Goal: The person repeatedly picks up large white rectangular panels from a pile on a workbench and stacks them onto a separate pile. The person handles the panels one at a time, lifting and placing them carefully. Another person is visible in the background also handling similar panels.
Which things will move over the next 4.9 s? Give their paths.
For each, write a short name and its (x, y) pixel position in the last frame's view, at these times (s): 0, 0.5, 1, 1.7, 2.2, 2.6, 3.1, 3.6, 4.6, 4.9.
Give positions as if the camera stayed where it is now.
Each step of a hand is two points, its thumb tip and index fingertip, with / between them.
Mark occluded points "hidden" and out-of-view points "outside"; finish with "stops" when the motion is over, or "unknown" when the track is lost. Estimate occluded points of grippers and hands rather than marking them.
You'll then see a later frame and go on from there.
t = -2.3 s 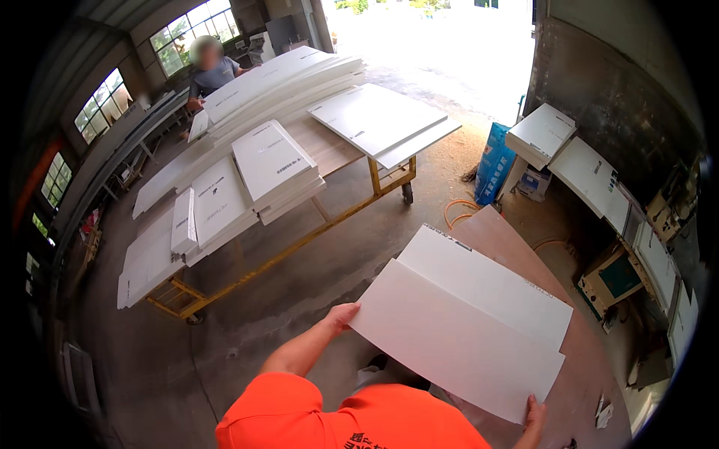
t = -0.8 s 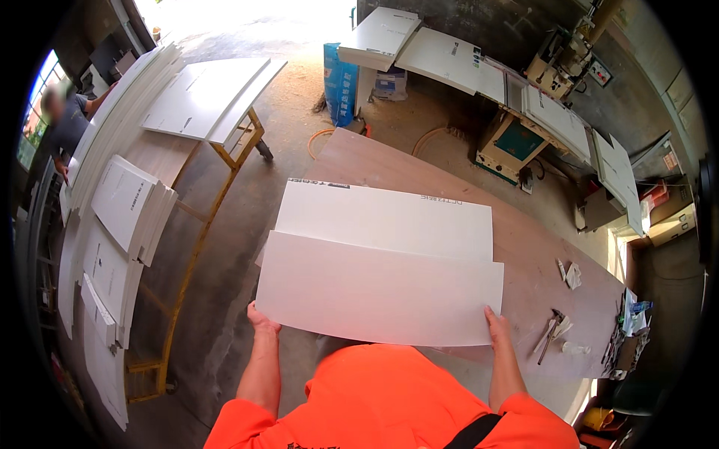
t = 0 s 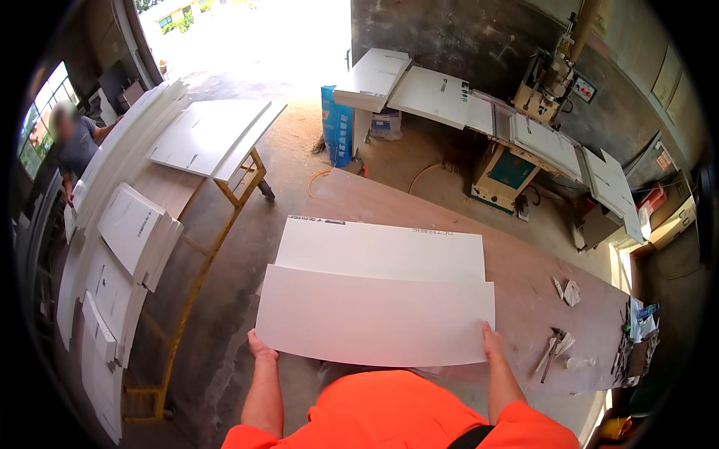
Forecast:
plain white panel: (376, 319) (374, 318) (370, 317) (365, 319) (354, 314) (281, 351) (151, 410) (97, 406) (92, 390) (90, 386)
left hand: (253, 326)/(262, 321) (251, 325)/(263, 322) (250, 325)/(262, 324) (253, 325)/(264, 325) (264, 315)/(274, 317) (208, 370)/(216, 367) outside/(176, 440) outside (112, 417)/(117, 410) (112, 415)/(122, 413)
right hand: (484, 323)/(488, 332) (490, 308)/(485, 315) (491, 308)/(487, 319) (494, 307)/(488, 314) (473, 290)/(469, 293) (443, 298)/(450, 295) (180, 327)/(192, 335) (111, 358)/(117, 362) (118, 366)/(125, 369) (116, 369)/(121, 374)

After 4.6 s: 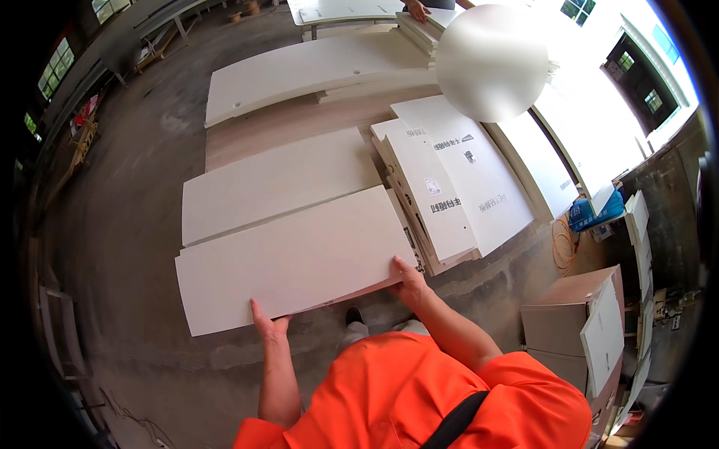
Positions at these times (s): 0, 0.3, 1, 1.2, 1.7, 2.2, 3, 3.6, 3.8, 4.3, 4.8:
plain white panel: (294, 263) (305, 257) (409, 234) stops
wide white printed panel: (603, 335) (603, 335) (603, 335) (603, 335) (603, 335) (599, 331) (602, 244) (593, 175) (589, 151) (564, 143) (586, 142)
left hand: (249, 298)/(266, 289) (250, 293)/(264, 291) (488, 308)/(480, 312) (514, 310)/(504, 314) (575, 318)/(566, 323) (584, 307)/(572, 314) (589, 192)/(576, 196) (561, 134)/(548, 137) (553, 113)/(541, 108) (549, 132)/(542, 121) (604, 194)/(603, 186)
right hand: (396, 257)/(395, 264) (393, 261)/(394, 270) (521, 355)/(514, 358) (541, 363)/(535, 364) (578, 372)/(575, 373) (595, 378)/(595, 387) (610, 308)/(602, 312) (610, 224)/(606, 229) (602, 200)/(598, 207) (608, 249)/(609, 253) (613, 283)/(612, 290)

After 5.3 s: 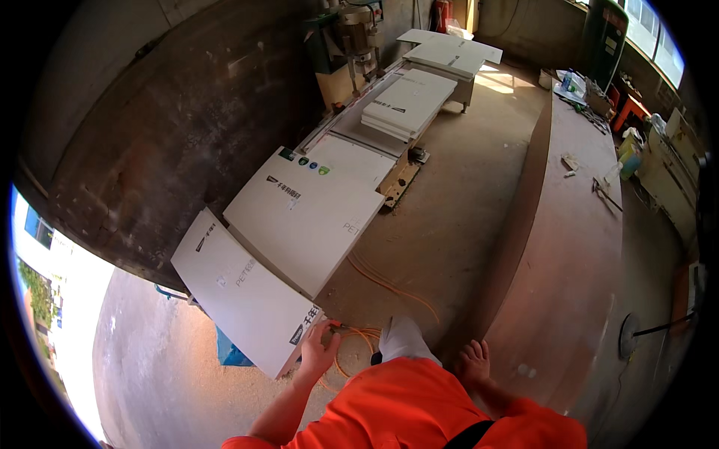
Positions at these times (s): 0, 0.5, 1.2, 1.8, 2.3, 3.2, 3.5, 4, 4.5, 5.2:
long white printed panel: (452, 49) (452, 49) (452, 49) (452, 49) (458, 48) (447, 49) (454, 88) (478, 151) (462, 243) (349, 406)
left hand: (336, 337)/(327, 324) (392, 175)/(390, 174) (475, 88)/(476, 92) (484, 57)/(485, 60) (462, 54)/(452, 59) (485, 48)/(478, 49) (506, 80)/(497, 84) (527, 131)/(515, 137) (522, 224)/(508, 235) (426, 408)/(410, 412)
right hand: (456, 364)/(461, 352) (488, 269)/(489, 261) (522, 103)/(525, 107) (518, 80)/(518, 85) (503, 67)/(501, 72) (479, 36)/(477, 40) (451, 36)/(445, 36) (425, 56)/(415, 66) (372, 109)/(371, 125) (265, 249)/(268, 266)

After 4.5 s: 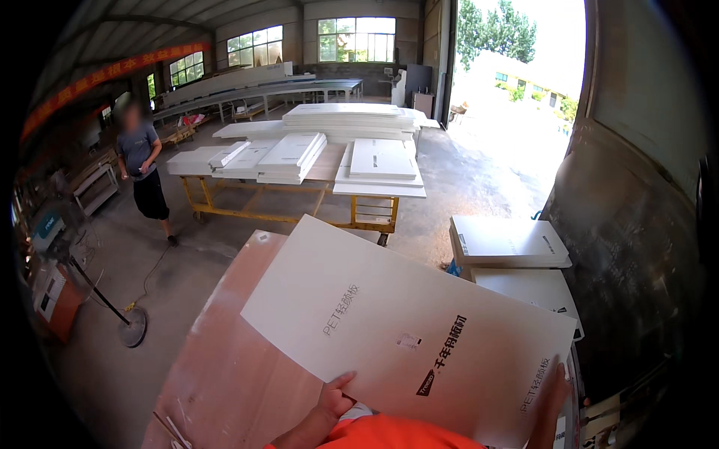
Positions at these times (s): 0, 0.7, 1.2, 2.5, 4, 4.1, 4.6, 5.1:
long white printed panel: (410, 331) (412, 220) (412, 191) (381, 160) (375, 151) stops
stack of narrow white panels: (508, 240) (508, 240) (508, 240) (508, 240) (481, 225) (481, 226) (484, 231) (470, 253)
left hand: (350, 373)/(361, 366) (375, 231)/(380, 231) (379, 197)/(383, 200) (367, 191)/(372, 177) (420, 205)/(428, 221) (421, 208)/(429, 222) (420, 210)/(424, 222) (415, 216)/(421, 228)
right hand: (561, 360)/(548, 361) (514, 243)/(506, 246) (484, 197)/(480, 203) (408, 220)/(405, 226) (422, 243)/(415, 246) (428, 245)/(420, 253) (545, 253)/(553, 265) (532, 247)/(529, 257)

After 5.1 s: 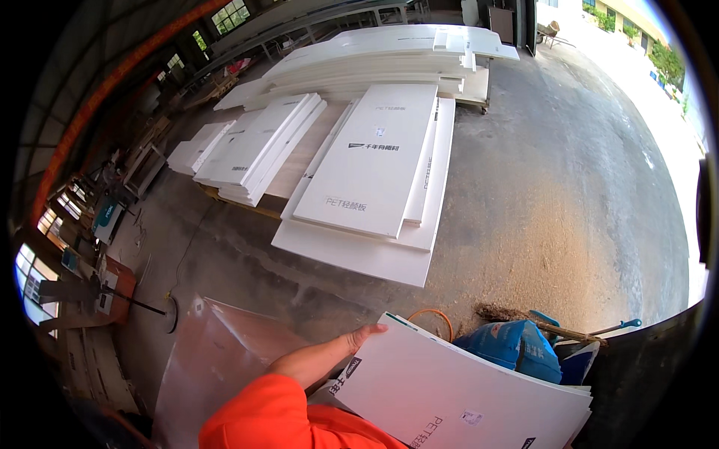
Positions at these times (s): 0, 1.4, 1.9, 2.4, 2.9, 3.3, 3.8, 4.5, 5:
stack of narrow white panels: (461, 404) (212, 216) (170, 190) (150, 168) (165, 148) (171, 141) (185, 128) (201, 122) (203, 125)
left hand: (384, 326)/(399, 337) (163, 258)/(174, 258) (146, 262)/(150, 265) (127, 214)/(136, 213) (143, 178)/(149, 180) (159, 151)/(165, 154) (177, 128)/(183, 131) (198, 121)/(203, 127) (197, 127)/(202, 132)
right hand: (578, 399)/(567, 404) (351, 166)/(358, 160) (246, 133)/(258, 145) (203, 142)/(212, 150) (211, 133)/(214, 141) (213, 134)/(214, 143) (216, 131)/(216, 141) (218, 123)/(225, 128) (213, 133)/(220, 131)

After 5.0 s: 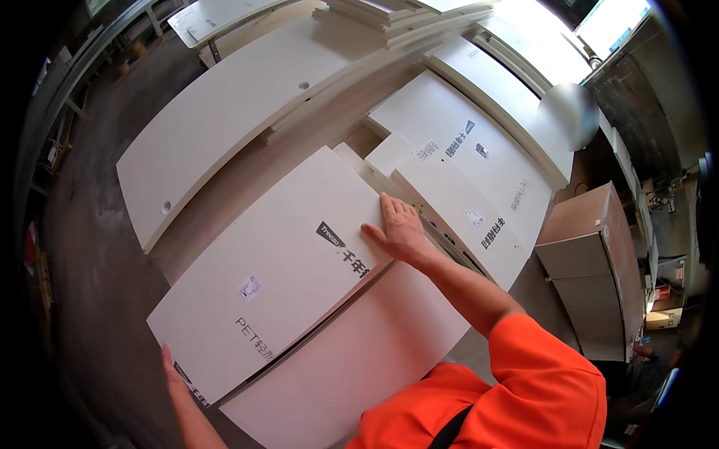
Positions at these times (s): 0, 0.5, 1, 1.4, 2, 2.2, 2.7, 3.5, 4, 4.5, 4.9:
stack of narrow white panels: (270, 275) (286, 291) (286, 291) (286, 291) (286, 291) (286, 291) (286, 291) hidden hidden hidden hidden
left hand: (163, 347)/(179, 338) (274, 355)/(235, 325) (271, 344)/(233, 317) (264, 339)/(227, 316) (444, 284)/(426, 265) (533, 276)/(532, 255) (584, 211)/(582, 195) (599, 151)/(594, 144) (594, 124)/(591, 122) (607, 134)/(603, 136) (611, 157)/(609, 158)
right hand: (366, 227)/(387, 193) (419, 292)/(444, 261) (383, 287)/(401, 254) (427, 329)/(440, 299) (486, 379)/(484, 383) (523, 340)/(519, 344) (565, 283)/(562, 289) (604, 180)/(601, 183) (608, 160)/(606, 164) (625, 176)/(625, 182) (627, 186)/(628, 196)

